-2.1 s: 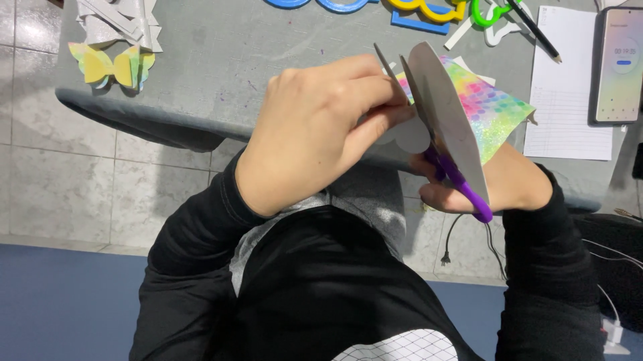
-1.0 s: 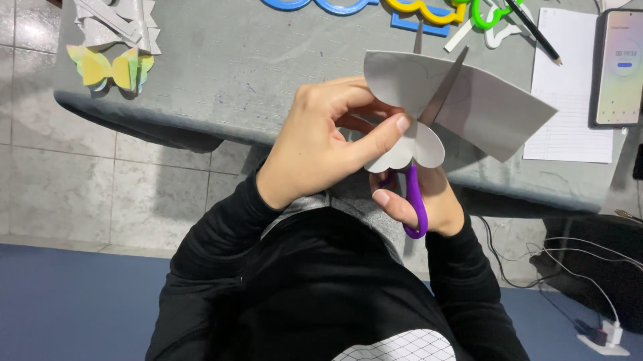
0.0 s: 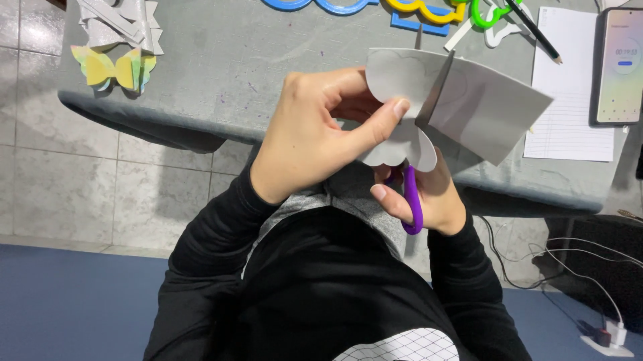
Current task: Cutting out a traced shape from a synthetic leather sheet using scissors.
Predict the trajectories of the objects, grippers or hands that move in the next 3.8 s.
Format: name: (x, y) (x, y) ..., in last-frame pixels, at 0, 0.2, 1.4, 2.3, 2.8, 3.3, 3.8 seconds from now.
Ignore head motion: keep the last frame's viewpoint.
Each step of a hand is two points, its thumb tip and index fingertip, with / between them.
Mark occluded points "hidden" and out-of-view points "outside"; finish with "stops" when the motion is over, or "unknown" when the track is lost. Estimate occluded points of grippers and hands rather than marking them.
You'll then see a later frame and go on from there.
rainbow synthetic leather sheet with white backing: (442, 103) (443, 105) (457, 102) (451, 92) (445, 91) (442, 95) (444, 99)
left hand: (402, 106)/(400, 112) (404, 108)/(401, 114) (412, 106)/(401, 113) (401, 123)/(390, 136) (393, 121)/(389, 131) (410, 116)/(397, 134) (406, 118)/(394, 136)
right hand: (372, 185)/(383, 178) (372, 183)/(385, 181) (373, 191)/(384, 184) (371, 195)/(377, 189) (370, 194)/(381, 194) (370, 196)/(372, 180) (375, 195)/(386, 189)

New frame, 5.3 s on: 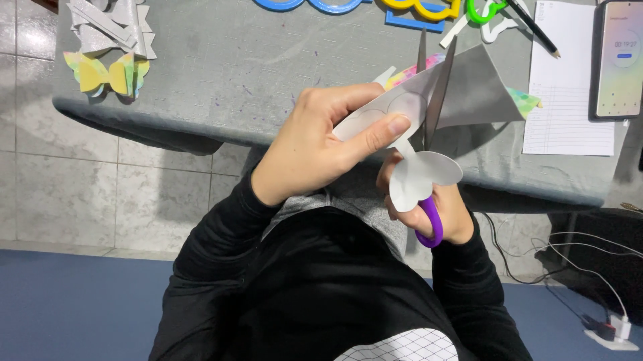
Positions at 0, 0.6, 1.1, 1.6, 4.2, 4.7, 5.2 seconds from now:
purple-handled scissors: (426, 145) (423, 145) (424, 146) (430, 150) (410, 152) (411, 153) (437, 143)
rainbow synthetic leather sheet with white backing: (422, 112) (423, 114) (423, 114) (422, 116) (402, 118) (404, 118) (434, 104)
left hand: (403, 121)/(372, 140) (413, 117)/(416, 99) (412, 116)/(416, 107) (414, 116)/(414, 110) unknown
right hand: (386, 200)/(392, 193) (380, 195)/(395, 193) (382, 188)/(402, 187) (393, 194)/(413, 195) (381, 195)/(400, 199) (383, 195)/(402, 200) (392, 191)/(405, 194)

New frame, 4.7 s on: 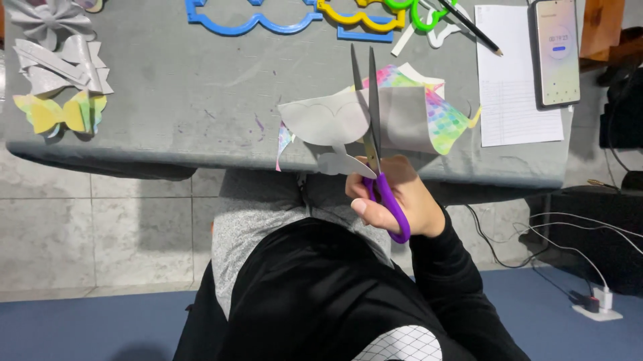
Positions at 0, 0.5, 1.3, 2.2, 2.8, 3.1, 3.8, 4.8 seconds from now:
purple-handled scissors: (373, 155) (395, 144) (383, 138) (392, 142) (397, 147) (401, 147) (396, 134) (390, 139)
rainbow synthetic leather sheet with white backing: (362, 122) (386, 107) (383, 112) (375, 111) (376, 112) (378, 110) (384, 89) (363, 99)
right hand: (350, 199)/(370, 202) (357, 194)/(372, 195) (341, 177)/(349, 172) (359, 188)/(373, 183) (373, 194)/(389, 188) (377, 194)/(396, 191) (351, 172)/(360, 166) (350, 184)/(354, 148)

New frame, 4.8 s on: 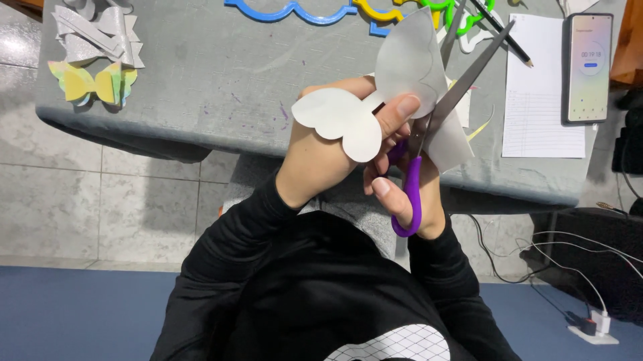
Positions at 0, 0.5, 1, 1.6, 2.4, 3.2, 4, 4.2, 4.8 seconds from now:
purple-handled scissors: (419, 137) (421, 141) (425, 143) (429, 149) (432, 143) (442, 144) (447, 143) stops
rainbow synthetic leather sheet with white backing: (402, 92) (403, 91) (404, 92) (411, 93) (421, 90) (430, 93) (432, 99) stops
left hand: (415, 101)/(399, 125) (417, 98)/(387, 127) (415, 99)/(371, 136) (421, 105)/(364, 110) (427, 105)/(405, 97) (428, 115)/(412, 81) (432, 115)/(395, 117) (428, 117)/(393, 127) (422, 118)/(388, 130)
right hand: (374, 179)/(380, 144) (379, 184)/(395, 179) (386, 186)/(403, 184) (391, 192)/(409, 192) (392, 188)/(405, 177) (408, 193)/(423, 184) (418, 194)/(438, 182) (421, 192)/(443, 181) (431, 191)/(453, 187)

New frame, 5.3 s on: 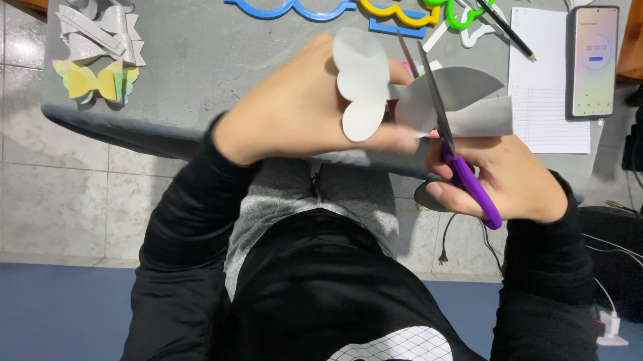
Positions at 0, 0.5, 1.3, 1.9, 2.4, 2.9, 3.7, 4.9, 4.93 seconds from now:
purple-handled scissors: (448, 140) (427, 139) (405, 136) (406, 136) (410, 136) (417, 139) (427, 142) (435, 150) (435, 150)
rainbow synthetic leather sheet with white backing: (422, 96) (423, 99) (422, 108) (424, 109) (424, 109) (422, 111) (418, 117) (408, 128) (408, 128)
left hand: (412, 148)/(408, 99) (403, 93)/(391, 92) (400, 106)/(390, 117) (401, 110)/(392, 112) (413, 97)/(400, 102) (415, 99)/(402, 107) (415, 109)/(384, 127) (407, 125)/(378, 134) (406, 126)/(375, 135)
right hand: (431, 188)/(453, 185) (398, 190)/(408, 180) (375, 185)/(368, 166) (372, 182)/(371, 170) (370, 178)/(374, 165) (380, 186)/(388, 177) (396, 196)/(399, 181) (414, 205)/(442, 190) (415, 206)/(442, 191)

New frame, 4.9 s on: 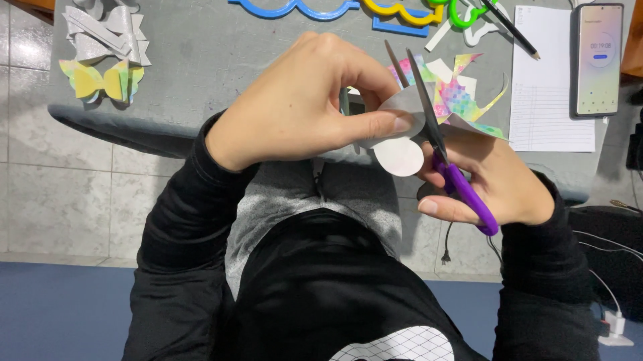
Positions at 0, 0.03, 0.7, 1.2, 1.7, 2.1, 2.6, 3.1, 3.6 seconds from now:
purple-handled scissors: (438, 148) (438, 148) (432, 145) (410, 146) (410, 147) (413, 147) (417, 142) (427, 142) (434, 144)
rainbow synthetic leather sheet with white backing: (412, 125) (412, 125) (411, 125) (410, 125) (407, 127) (405, 124) (404, 126) (398, 128) (390, 129)
left hand: (411, 122)/(381, 132) (410, 123)/(378, 133) (409, 100)/(390, 122) (408, 103)/(384, 124) (408, 103)/(380, 129) (404, 103)/(394, 123) (406, 101)/(387, 122) (404, 101)/(385, 123) (397, 106)/(380, 120)
right hand: (417, 203)/(445, 189) (418, 204)/(445, 190) (407, 197)/(437, 187) (375, 189)/(370, 170) (377, 188)/(378, 178) (376, 186)/(389, 188) (385, 187)/(390, 190) (398, 192)/(419, 181) (405, 194)/(440, 183)

